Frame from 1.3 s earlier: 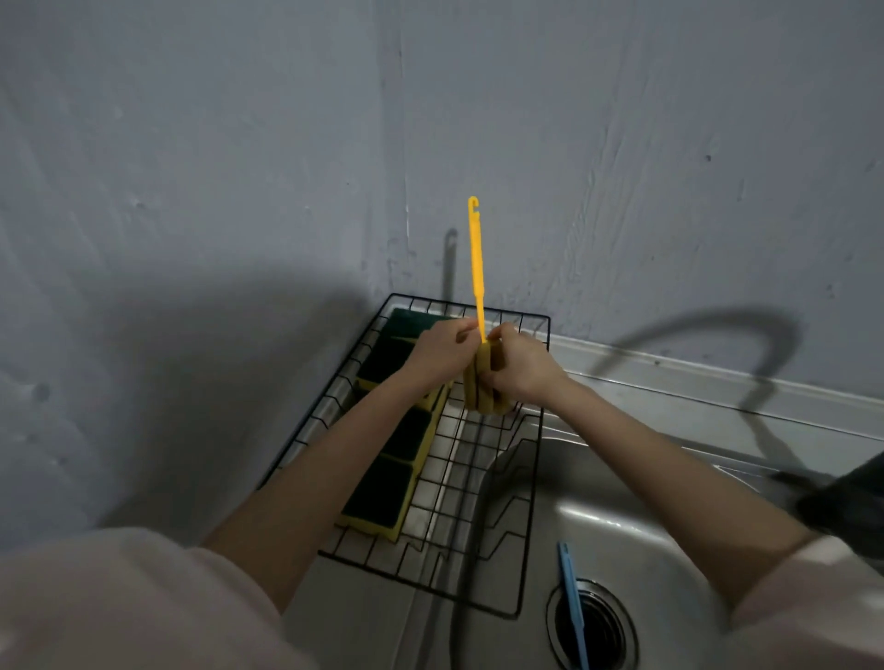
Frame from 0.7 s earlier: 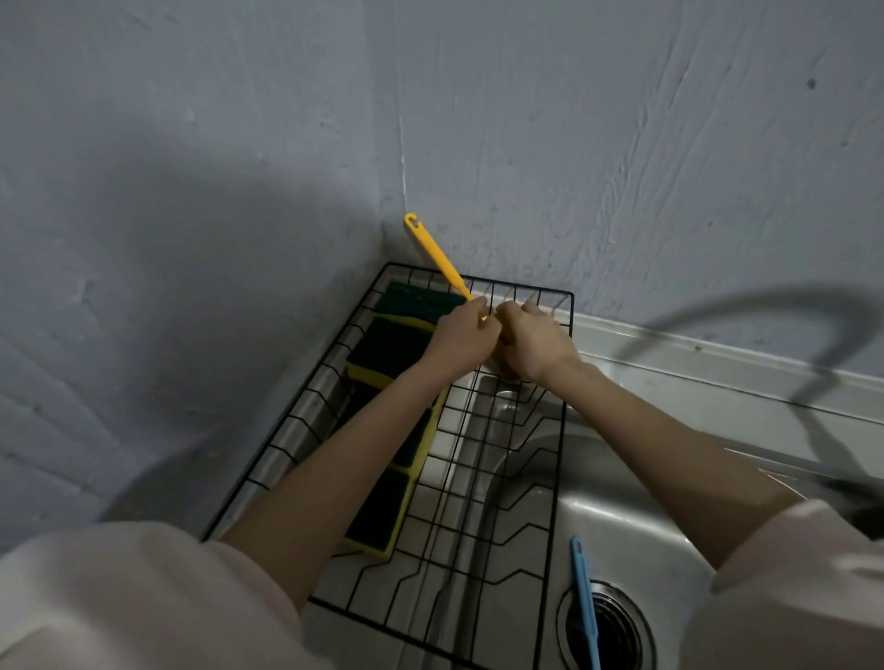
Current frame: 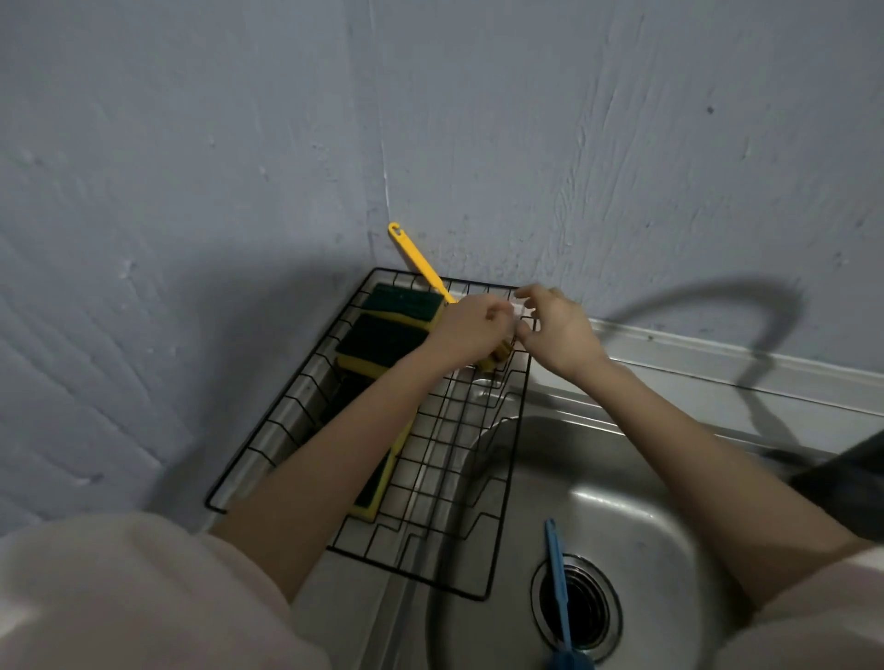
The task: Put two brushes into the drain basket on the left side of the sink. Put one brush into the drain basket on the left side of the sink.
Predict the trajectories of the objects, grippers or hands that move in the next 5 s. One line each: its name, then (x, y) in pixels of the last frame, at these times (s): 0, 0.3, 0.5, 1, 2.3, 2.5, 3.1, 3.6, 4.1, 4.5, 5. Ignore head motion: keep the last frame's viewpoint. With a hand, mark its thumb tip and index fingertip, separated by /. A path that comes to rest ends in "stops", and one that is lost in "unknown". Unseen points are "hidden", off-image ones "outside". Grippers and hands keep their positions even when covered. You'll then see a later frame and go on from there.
blue sponge brush: (566, 635) (566, 635) (566, 635) (561, 631) (573, 358) (512, 271) (438, 317) (430, 324) (432, 334) stops
left hand: (510, 312)/(521, 310) (593, 394)/(601, 386) (606, 493)/(607, 481) (569, 619)/(568, 622) (593, 381)/(595, 375) (524, 297)/(523, 289) (429, 310)/(435, 310) (418, 313)/(416, 305) (428, 328)/(406, 293) (497, 401)/(489, 361) (696, 555)/(660, 487)
right hand: (519, 317)/(521, 291) (595, 407)/(592, 385) (607, 505)/(602, 483) (570, 635)/(582, 617) (592, 433)/(598, 402) (534, 346)/(540, 325) (462, 350)/(473, 336) (461, 357)/(462, 332) (493, 373)/(495, 324) (566, 432)/(563, 376) (739, 559)/(717, 490)

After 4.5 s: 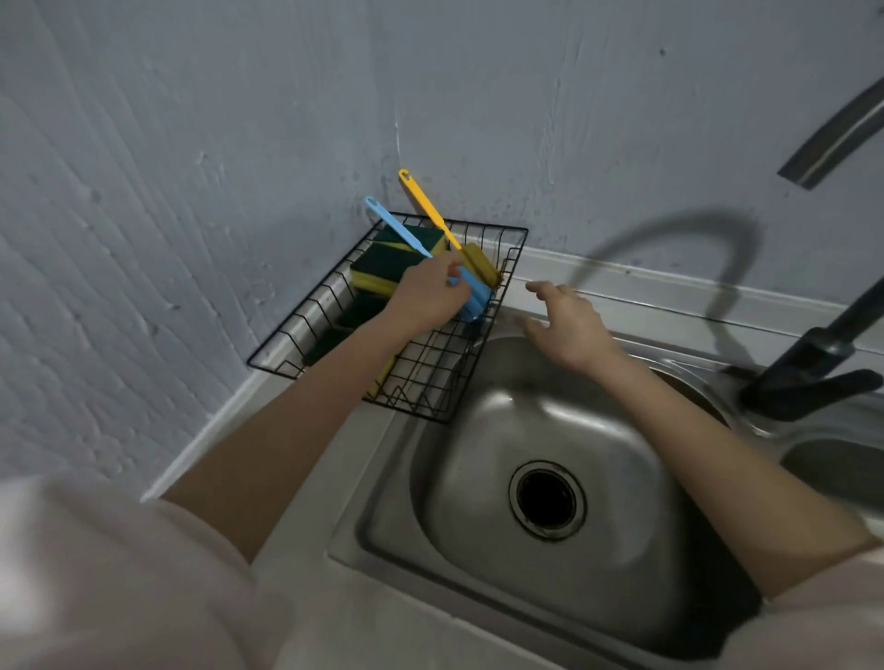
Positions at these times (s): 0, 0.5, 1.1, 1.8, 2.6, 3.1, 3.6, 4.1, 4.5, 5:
green sponge brush: (844, 589) (844, 589) (844, 589) (839, 596) (822, 588) (837, 545) (826, 494) (643, 408) (495, 319) (411, 211)
left hand: (464, 279)/(464, 256) (607, 388)/(591, 350) (797, 462)/(772, 429) (883, 596)/(852, 595) (870, 621)/(834, 606) outside/(871, 568) outside (680, 415)/(727, 403) (489, 287)/(514, 284) (389, 154)/(409, 168)
right hand: (525, 317)/(528, 278) (655, 411)/(647, 367) (845, 469)/(812, 436) (867, 559)/(818, 514) (866, 542)/(827, 502) outside/(861, 484) (852, 530)/(835, 454) (657, 469)/(653, 408) (529, 385)/(533, 346) (442, 276)/(449, 252)

